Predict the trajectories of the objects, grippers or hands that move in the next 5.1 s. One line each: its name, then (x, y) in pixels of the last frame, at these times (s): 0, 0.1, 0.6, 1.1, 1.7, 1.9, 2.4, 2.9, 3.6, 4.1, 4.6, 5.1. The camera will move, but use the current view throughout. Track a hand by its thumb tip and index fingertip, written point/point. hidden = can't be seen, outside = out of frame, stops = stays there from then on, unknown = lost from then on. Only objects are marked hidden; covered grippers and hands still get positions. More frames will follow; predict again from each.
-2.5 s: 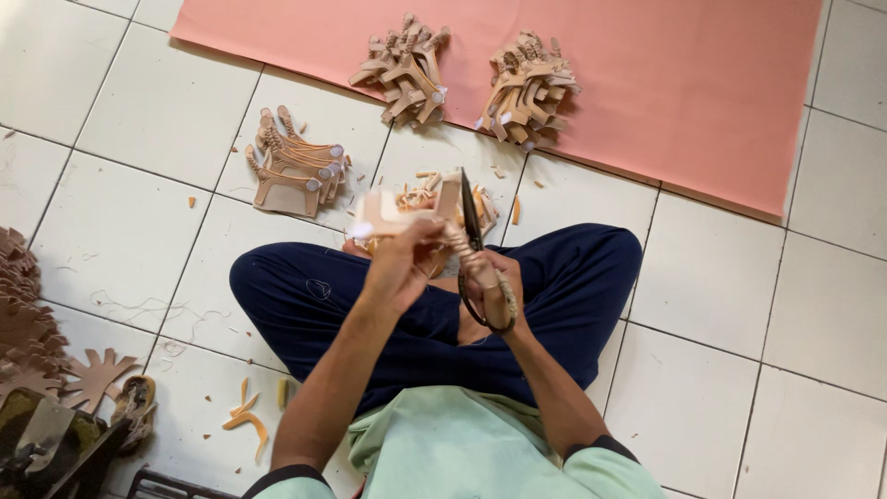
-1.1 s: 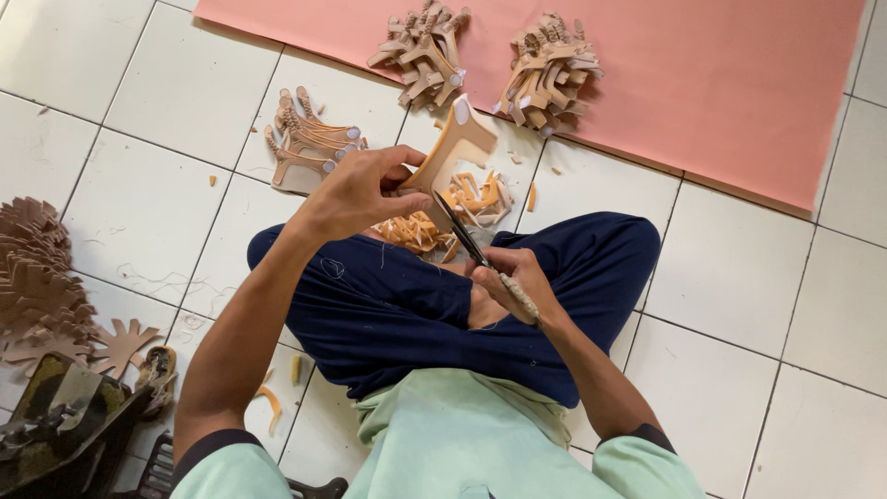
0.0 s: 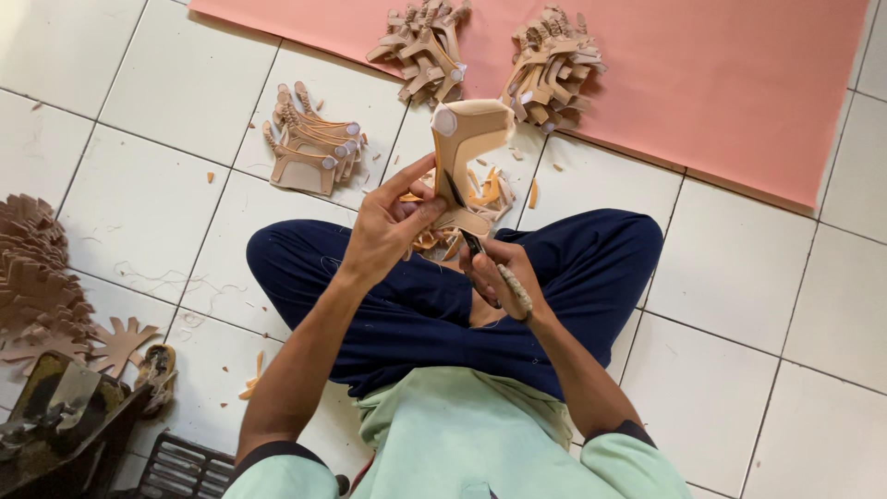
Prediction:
large scissors with wrapped handle: (474, 245) (475, 244) (472, 250) (481, 250) (472, 251) (479, 241) (483, 228) (481, 238) (479, 259) (471, 257) (479, 255) (504, 237)
tan sandal upper with braided strap: (460, 159) (459, 157) (446, 175) (455, 175) (455, 182) (472, 196) (460, 200) (421, 200) (422, 205) (429, 212) (448, 224) (326, 70)
left hand: (439, 209)/(436, 160) (444, 207)/(435, 156) (434, 186)/(433, 157) (443, 190)/(444, 168) (425, 176)/(421, 164) (448, 198)/(441, 193) (440, 192)/(440, 184) (422, 186)/(416, 185) (430, 209)/(412, 179) (418, 200)/(412, 194) (432, 209)/(429, 205) (438, 141)/(459, 140)
right hand: (478, 253)/(462, 264) (478, 253)/(463, 267) (472, 264)/(461, 275) (476, 254)/(476, 277) (480, 261)/(461, 267) (479, 241)/(461, 254) (485, 246)/(466, 262) (483, 257)/(471, 261) (477, 283)/(477, 281) (479, 279)/(469, 286) (476, 267)/(470, 284) (504, 240)/(491, 260)

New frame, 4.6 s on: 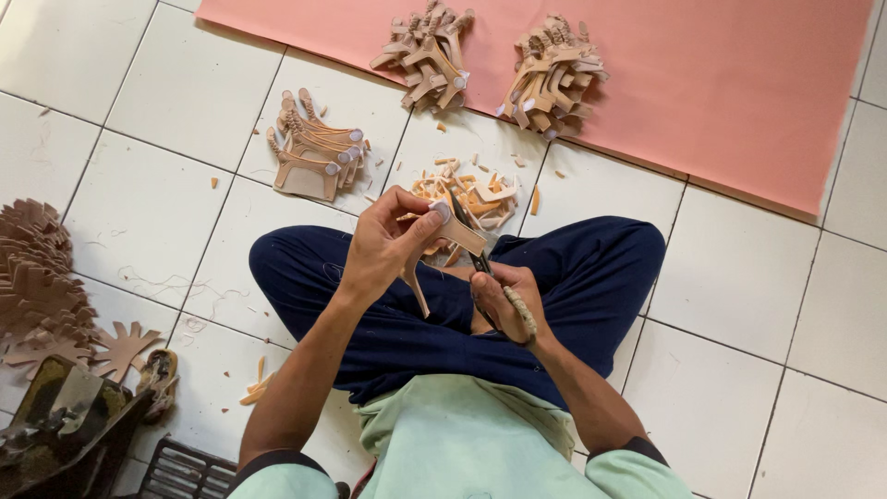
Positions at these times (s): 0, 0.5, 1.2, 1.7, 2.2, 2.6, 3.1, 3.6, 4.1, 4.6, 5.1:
large scissors with wrapped handle: (481, 262) (507, 244) (487, 217) (485, 220) (435, 239) (500, 226) (553, 194) (509, 240) (538, 231) (528, 223) (557, 224)
tan sandal upper with braided strap: (450, 231) (331, 81) (432, 59) stops
tan sandal upper with braided strap: (304, 173) (304, 173) (304, 173) (304, 161) (387, 212) (437, 224) (477, 208) (473, 195) (481, 192) (471, 167) (530, 160)
left hand: (435, 216)/(432, 212) (442, 150)/(463, 149) (261, 137)/(260, 135) (328, 162)/(325, 156) (389, 175)/(382, 176) (428, 197)/(423, 192) (433, 214)/(432, 195) (456, 201)/(449, 181) (461, 206)/(453, 202) (485, 212)/(484, 209) (497, 195)/(492, 190)
right hand: (479, 275)/(473, 291) (506, 247)/(493, 267) (478, 206)/(473, 229) (473, 207)/(471, 230) (450, 242)/(430, 267) (474, 233)/(477, 229) (511, 199)/(524, 188) (485, 262)/(518, 233) (511, 236)/(516, 230) (489, 229)/(501, 219) (528, 216)/(543, 211)

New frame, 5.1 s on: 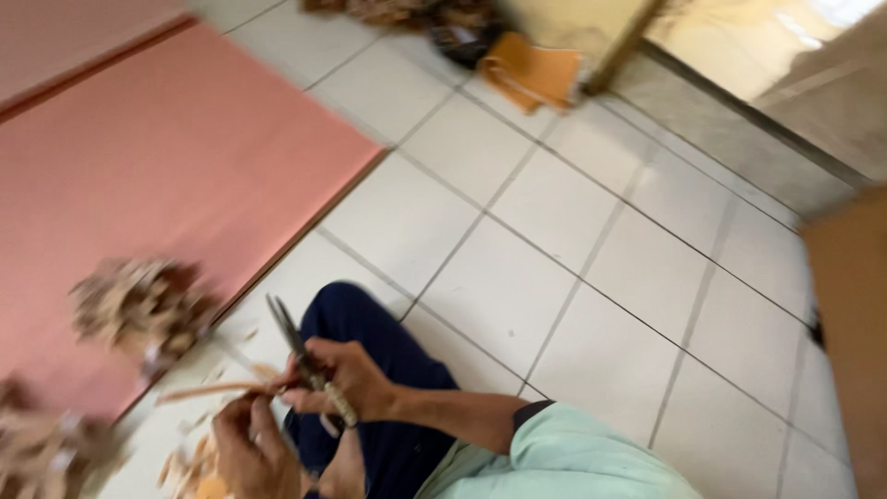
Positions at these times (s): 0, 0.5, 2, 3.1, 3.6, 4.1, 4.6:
large scissors with wrapped handle: (310, 367) (289, 361) (297, 354) (318, 428) (325, 436) (304, 417) (308, 402)
tan sandal upper with braided strap: (229, 390) (217, 394) (256, 430) (276, 480) (291, 489) (250, 461) outside
left hand: (259, 402)/(252, 403) (225, 368)/(223, 369) (266, 459)/(268, 458) (215, 471)/(202, 468) (225, 481)/(212, 480) outside (216, 492)/(210, 481)
right hand: (290, 398)/(292, 377) (268, 410)/(278, 400) (280, 413)/(276, 383) (327, 437)/(331, 437) (330, 414)/(343, 454) (295, 444)/(280, 429) (306, 436)/(295, 421)

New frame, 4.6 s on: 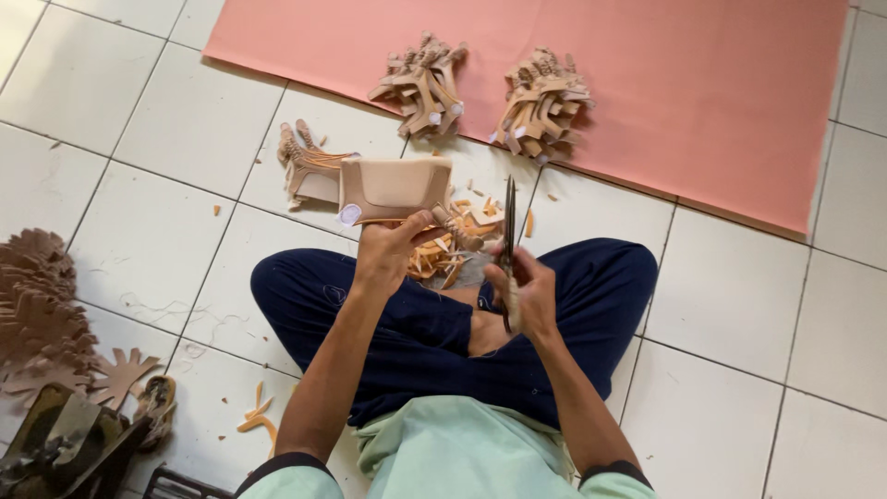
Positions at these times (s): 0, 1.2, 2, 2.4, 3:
large scissors with wrapped handle: (507, 256) (479, 262) (522, 231) (470, 255) (435, 264)
tan sandal upper with braided strap: (395, 191) (418, 231) (459, 228) (409, 272) (386, 286)
left hand: (427, 214)/(429, 207) (448, 244)/(455, 243) (441, 299)/(426, 291) (398, 433)/(396, 427) (397, 387)/(395, 383)
right hand: (483, 265)/(487, 252) (478, 279)/(463, 282) (485, 246)/(489, 234) (437, 279)/(442, 267) (409, 286)/(414, 286)

